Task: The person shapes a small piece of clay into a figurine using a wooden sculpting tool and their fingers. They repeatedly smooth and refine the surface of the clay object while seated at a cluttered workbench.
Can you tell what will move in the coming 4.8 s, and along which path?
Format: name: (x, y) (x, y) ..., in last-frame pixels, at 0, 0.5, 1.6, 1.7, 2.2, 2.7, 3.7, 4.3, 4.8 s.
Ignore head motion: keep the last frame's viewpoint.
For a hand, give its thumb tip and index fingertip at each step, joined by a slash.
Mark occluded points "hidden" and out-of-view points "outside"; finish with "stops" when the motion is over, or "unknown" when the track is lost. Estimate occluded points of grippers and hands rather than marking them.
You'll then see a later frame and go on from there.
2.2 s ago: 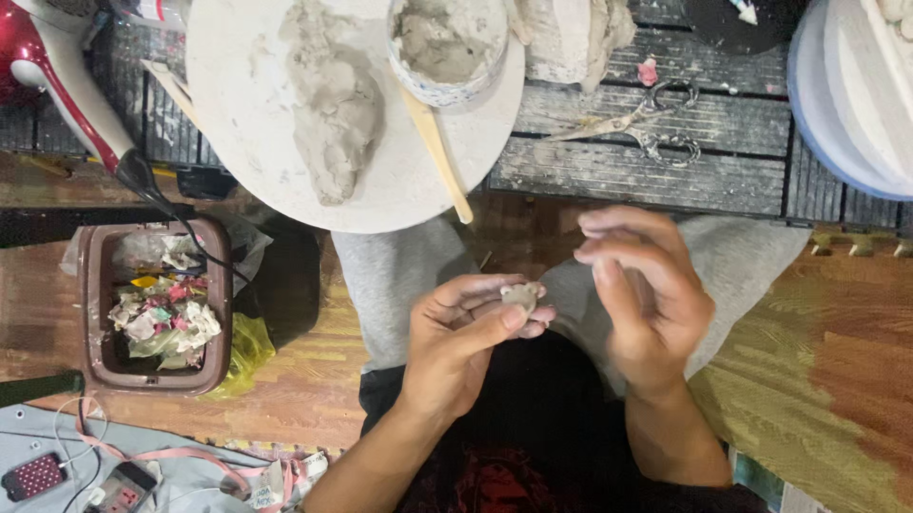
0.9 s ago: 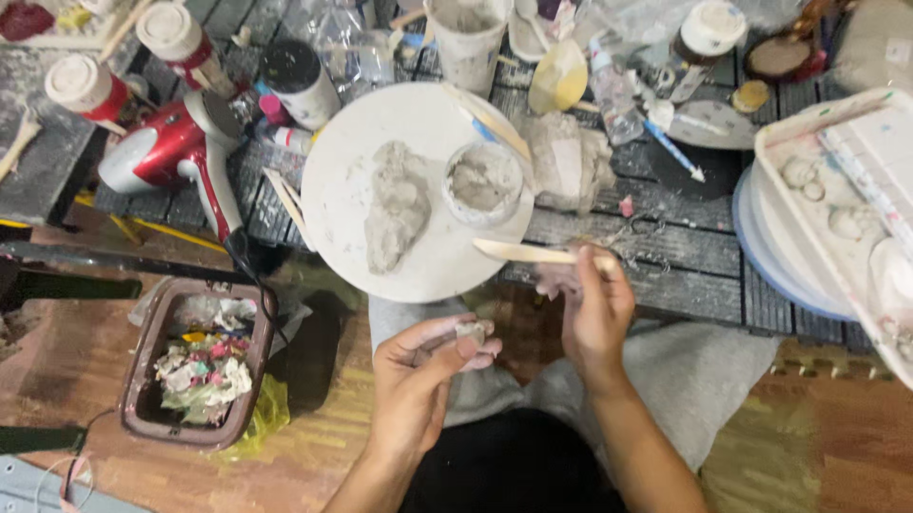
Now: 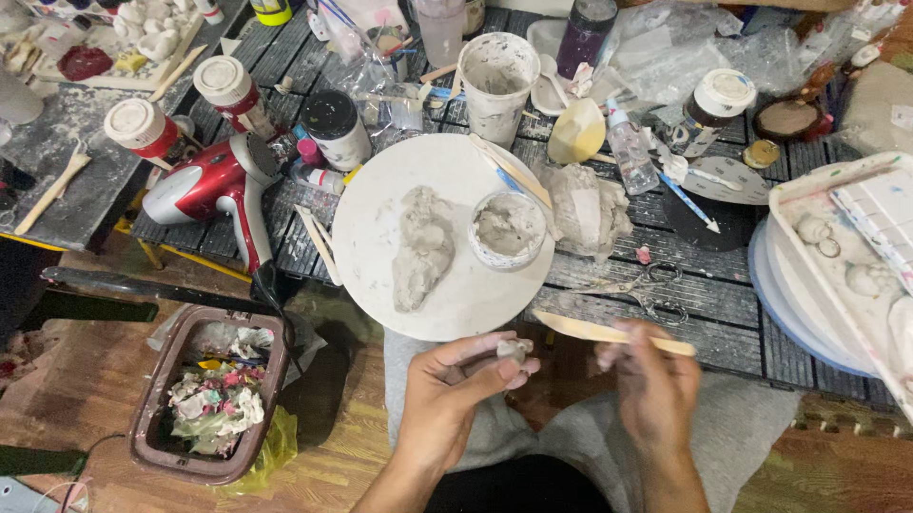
small gray clay figurine: (512, 351) (529, 373) (531, 398) (532, 400) (516, 398) (521, 400) (519, 395) (522, 404) (527, 421)
wooden sculpting knife: (613, 335) (709, 431) (692, 434) (690, 437) (655, 456) (648, 472) (607, 501) (650, 473) (641, 465)
left hand: (504, 368)/(505, 335) (527, 411)/(523, 348) (525, 426)/(527, 371) (524, 427)/(527, 376) (520, 423)/(510, 383) (526, 428)/(515, 375) (516, 419)/(516, 378) (517, 427)/(518, 383) (523, 446)/(528, 398)
right hand: (639, 334)/(619, 328) (751, 444)/(711, 421) (735, 442)/(694, 422) (735, 444)/(693, 426) (694, 480)/(667, 452) (682, 496)/(655, 468) outside (693, 491)/(654, 473) (686, 471)/(646, 465)

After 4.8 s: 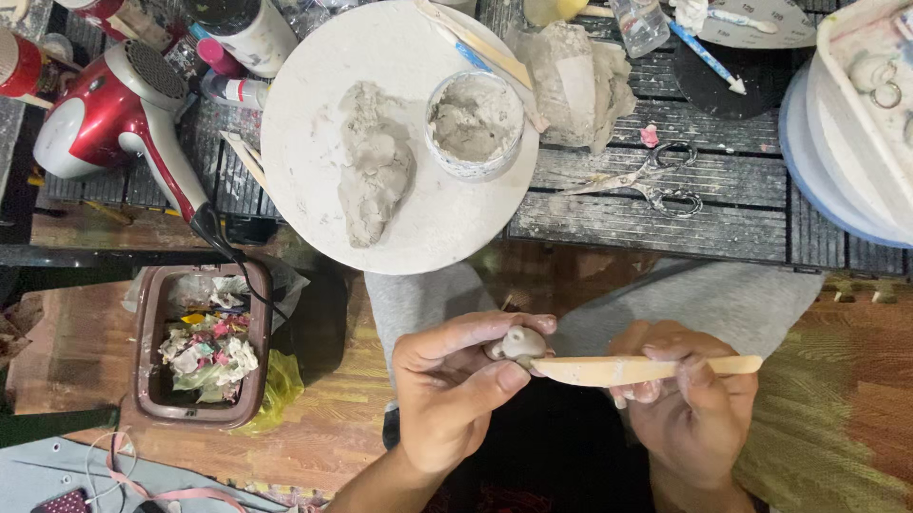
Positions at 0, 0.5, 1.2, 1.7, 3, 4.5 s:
small gray clay figurine: (521, 345) (520, 349) (532, 367) (534, 370) (555, 379) (566, 375)
wooden sculpting knife: (646, 369) (701, 406) (706, 393) (704, 389) (711, 402) (760, 420)
left hand: (519, 370)/(520, 321) (504, 377)/(520, 323) (514, 393)/(523, 343) (520, 394)/(527, 347) (561, 420)/(553, 354) (543, 373)/(565, 344)
right hand: (694, 369)/(652, 367) (734, 422)/(715, 403) (734, 386)/(712, 377) (729, 385)/(709, 371) (767, 408)/(721, 385) (793, 425)/(753, 409)

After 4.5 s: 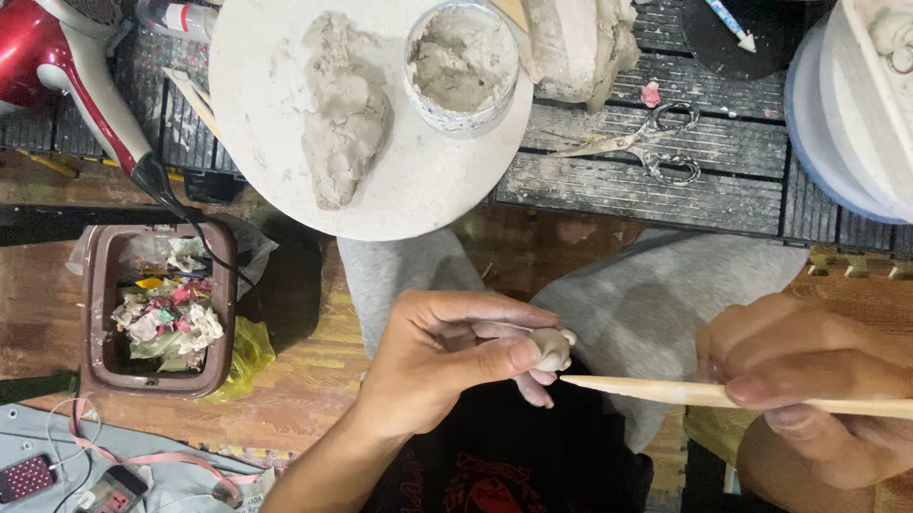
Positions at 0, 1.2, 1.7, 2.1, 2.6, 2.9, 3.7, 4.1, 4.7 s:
small gray clay figurine: (549, 349) (563, 386) (556, 375) (553, 381) (558, 391) (558, 394) (557, 404) (552, 398) (547, 393)
wooden sculpting knife: (742, 396) (732, 365) (710, 351) (744, 368) (727, 379) (723, 384) (749, 401) (761, 442) (754, 454)
left hand: (526, 347)/(550, 317) (544, 390)/(561, 359) (539, 414)/(562, 350) (555, 426)/(572, 362) (559, 429)/(571, 369) (561, 435)/(570, 376) (559, 442)/(568, 383) (554, 440)/(564, 374) (554, 438)/(556, 367)
right hand: (774, 401)/(736, 385) (753, 364)/(717, 349) (744, 345)/(702, 332) (786, 366)/(740, 358) (755, 375)/(718, 364) (763, 379)/(723, 370) (788, 396)/(744, 380) (815, 451)/(777, 432) (798, 456)/(775, 440)

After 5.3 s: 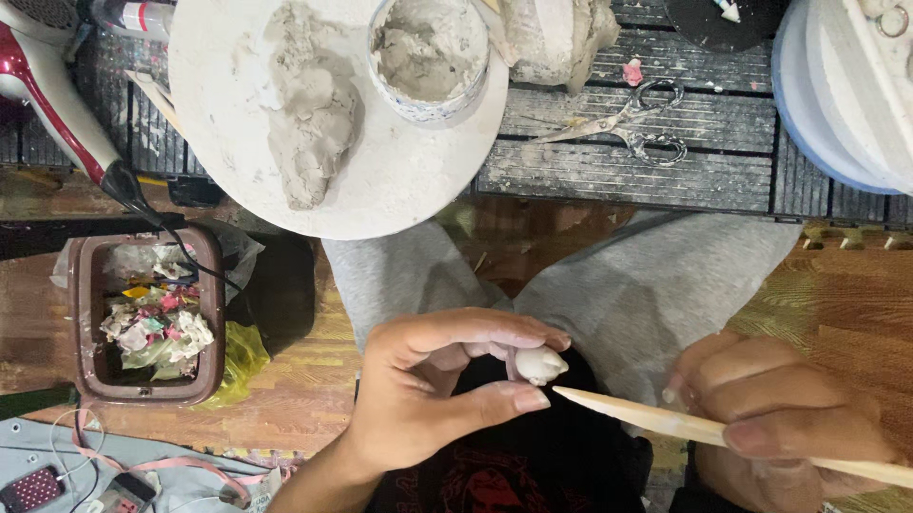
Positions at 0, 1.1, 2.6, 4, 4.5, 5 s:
small gray clay figurine: (539, 365) (541, 384) (546, 400) (534, 386) (524, 273) (517, 187)
wooden sculpting knife: (735, 436) (691, 461) (743, 459) (720, 435) (673, 299) (689, 262)
left hand: (531, 404)/(536, 336) (540, 424)/(535, 369) (534, 442)/(537, 378) (532, 429)/(523, 362) (509, 286)/(512, 257) (518, 206)/(518, 159)
right hand: (774, 431)/(752, 421) (750, 495)/(736, 473) (838, 499)/(781, 460) (756, 463)/(731, 426) (692, 312)/(674, 297) (720, 269)/(720, 236)

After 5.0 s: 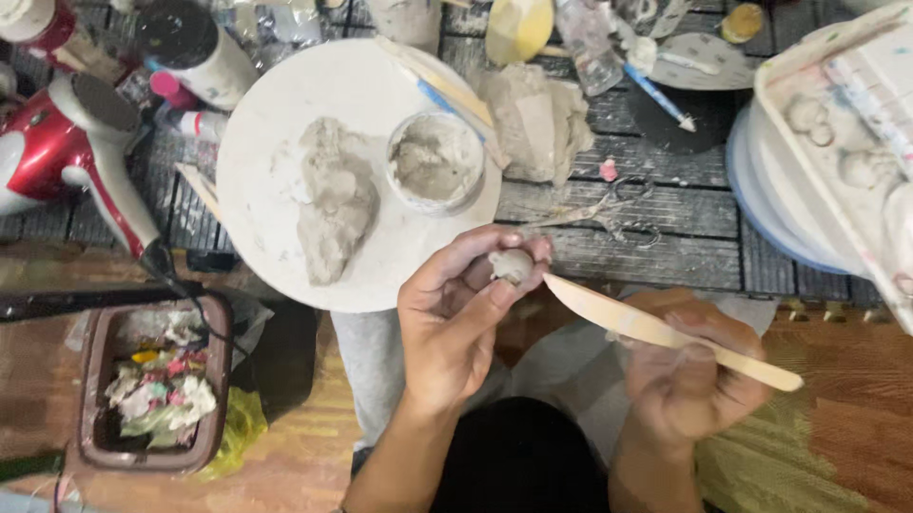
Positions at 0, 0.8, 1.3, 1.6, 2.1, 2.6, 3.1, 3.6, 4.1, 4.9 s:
small gray clay figurine: (511, 266) (512, 297) (513, 295) (516, 304) (517, 300) (520, 308) (525, 306) (526, 319) (530, 379) (537, 411)
wooden sculpting knife: (671, 336) (649, 367) (647, 376) (660, 364) (625, 381) (632, 380) (654, 383) (670, 389) (716, 433) (718, 444)
left hand: (512, 283)/(511, 242) (504, 317)/(504, 275) (507, 314)/(499, 278) (506, 325)/(502, 282) (510, 320)/(513, 281) (508, 328)/(512, 286) (519, 321)/(524, 280) (519, 323)/(538, 291) (512, 393)/(541, 357) (520, 440)/(534, 384)
right hand: (699, 344)/(696, 312) (665, 391)/(654, 359) (660, 403)/(643, 366) (685, 392)/(664, 366) (645, 409)/(645, 375) (659, 398)/(652, 372) (682, 408)/(669, 375) (692, 411)/(679, 386) (744, 445)/(711, 418) (751, 463)/(715, 432)

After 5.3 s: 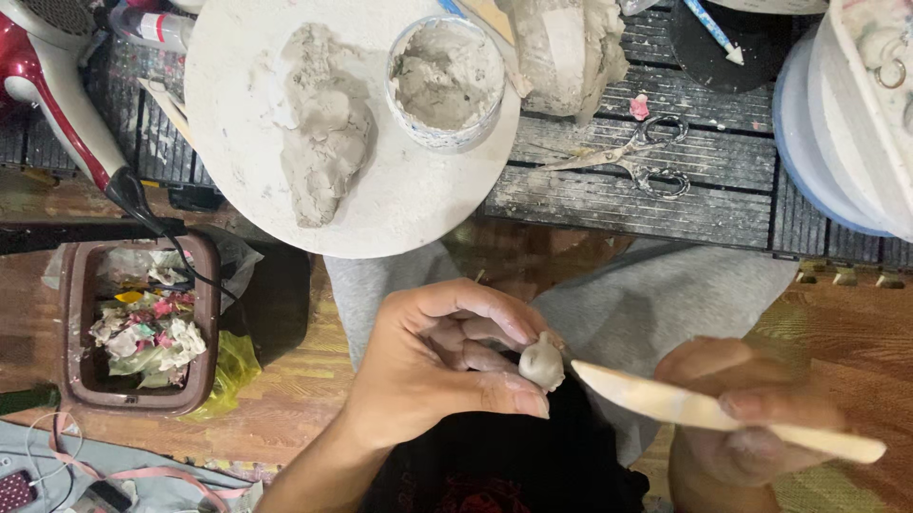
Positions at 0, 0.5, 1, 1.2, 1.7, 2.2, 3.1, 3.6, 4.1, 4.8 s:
small gray clay figurine: (542, 363) (543, 358) (538, 354) (538, 354) (536, 354) (535, 334) (525, 319) (522, 307) (522, 235) (542, 254)
wooden sculpting knife: (725, 415) (704, 442) (692, 474) (649, 465) (648, 466) (637, 445) (628, 421) (611, 407) (714, 284) (720, 315)
left hand: (528, 395)/(525, 332) (536, 399)/(527, 342) (531, 394)/(523, 339) (530, 394)/(517, 332) (529, 393)/(517, 332) (529, 376)/(519, 318) (518, 348)/(508, 301) (512, 337)/(505, 291) (498, 244)/(516, 207) (514, 257)/(532, 226)
right hand: (757, 444)/(730, 402) (726, 467)/(713, 434) (715, 502)/(715, 477) (661, 478)/(668, 454) (648, 479)/(670, 447) (633, 471)/(637, 454) (615, 439)/(639, 428) (596, 430)/(607, 421) (756, 318)/(718, 293) (737, 329)/(730, 299)

